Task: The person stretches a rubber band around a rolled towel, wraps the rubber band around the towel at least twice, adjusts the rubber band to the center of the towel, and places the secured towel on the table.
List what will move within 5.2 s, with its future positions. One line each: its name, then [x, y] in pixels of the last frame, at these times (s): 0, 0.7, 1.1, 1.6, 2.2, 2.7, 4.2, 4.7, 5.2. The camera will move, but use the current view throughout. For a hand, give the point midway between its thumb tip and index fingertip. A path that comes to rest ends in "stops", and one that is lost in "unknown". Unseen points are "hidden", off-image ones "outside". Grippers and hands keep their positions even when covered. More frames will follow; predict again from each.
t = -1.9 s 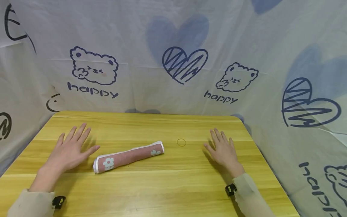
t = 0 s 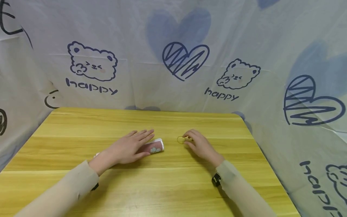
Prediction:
rolled pink floral towel: [151, 148] [153, 147] [153, 148] [154, 147] [154, 144] [154, 140] [157, 140] stops
thin yellow rubber band: [181, 140] [180, 139] [180, 140] [180, 140] [178, 141] [175, 135] [167, 130] [165, 130] [166, 133]
left hand: [153, 142] [154, 146] [153, 146] [154, 144] [152, 142] [153, 138] [158, 138] stops
right hand: [182, 138] [180, 142] [179, 142] [179, 141] [178, 138] [175, 134] [170, 127] [168, 130] [167, 132]

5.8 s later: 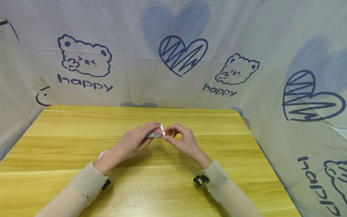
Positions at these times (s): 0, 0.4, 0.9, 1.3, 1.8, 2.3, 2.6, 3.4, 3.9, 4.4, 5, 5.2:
rolled pink floral towel: [154, 133] [153, 133] [150, 129] [144, 122] [144, 122] [138, 151] [137, 153] [138, 153] [142, 154] [157, 127] [144, 146] [142, 145]
thin yellow rubber band: [163, 131] [163, 132] [161, 130] [157, 130] [155, 134] [158, 133] [162, 133] [162, 129] [164, 125] [157, 128] [161, 127] [160, 126]
left hand: [157, 130] [157, 130] [152, 126] [146, 119] [148, 119] [152, 124] [155, 126] [158, 127] [159, 126] [157, 126] [153, 121] [150, 118]
right hand: [164, 133] [163, 132] [163, 137] [159, 144] [154, 153] [159, 138] [163, 135] [164, 131] [166, 127] [158, 133] [164, 132] [165, 135]

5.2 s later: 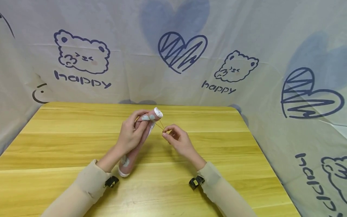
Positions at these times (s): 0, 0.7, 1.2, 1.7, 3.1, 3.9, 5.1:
thin yellow rubber band: [159, 124] [162, 123] [165, 126] [165, 128] [166, 130] [165, 129] [160, 127]
left hand: [149, 116] [149, 115] [151, 117] [154, 120] [158, 127] stops
right hand: [164, 132] [173, 129] [176, 129] [168, 128] [168, 130] [177, 125] [165, 125]

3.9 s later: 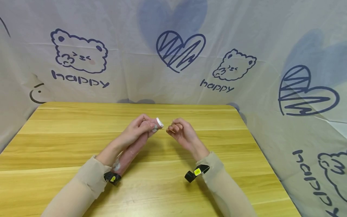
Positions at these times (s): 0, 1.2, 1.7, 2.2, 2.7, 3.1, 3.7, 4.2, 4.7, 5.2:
rolled pink floral towel: [137, 146] [137, 148] [139, 149] [149, 135] [150, 133] [149, 132] [141, 147] [141, 147] [140, 148] [140, 144]
thin yellow rubber band: [164, 128] [159, 126] [161, 129] hidden hidden hidden [159, 125] [158, 123] stops
left hand: [154, 124] [155, 126] [160, 132] [159, 134] [160, 131] [159, 127] [155, 121] [154, 118] [156, 122] [151, 119]
right hand: [176, 124] [164, 124] [159, 125] [157, 131] [157, 133] [160, 133] [161, 135] [159, 130] stops

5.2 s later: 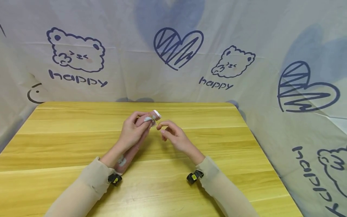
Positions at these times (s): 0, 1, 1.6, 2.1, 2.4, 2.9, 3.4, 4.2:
rolled pink floral towel: [139, 143] [138, 143] [140, 144] [141, 146] [142, 146] [144, 146] [147, 142] [152, 123]
thin yellow rubber band: [156, 121] [156, 122] [158, 122] [157, 120] [158, 120] [160, 118] [162, 115] [166, 120]
left hand: [150, 117] [149, 116] [152, 117] [154, 118] [154, 118] [154, 117] [153, 113] [160, 121]
right hand: [159, 127] [161, 133] [162, 129] [159, 125] [157, 125] [162, 124] [167, 118] [167, 122]

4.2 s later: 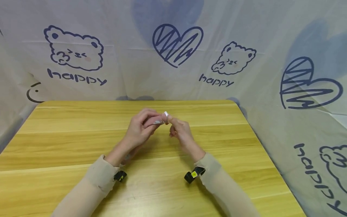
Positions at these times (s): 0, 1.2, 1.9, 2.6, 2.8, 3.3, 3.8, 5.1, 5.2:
rolled pink floral towel: [152, 122] [155, 129] [153, 123] [150, 141] [150, 142] [151, 143] stops
thin yellow rubber band: [165, 119] [165, 126] [165, 120] [167, 117] [168, 116] [166, 117] stops
left hand: [160, 119] [162, 128] [160, 121] [161, 119] stops
right hand: [167, 120] [167, 126] [165, 118] [170, 112] [171, 112] [167, 112] stops

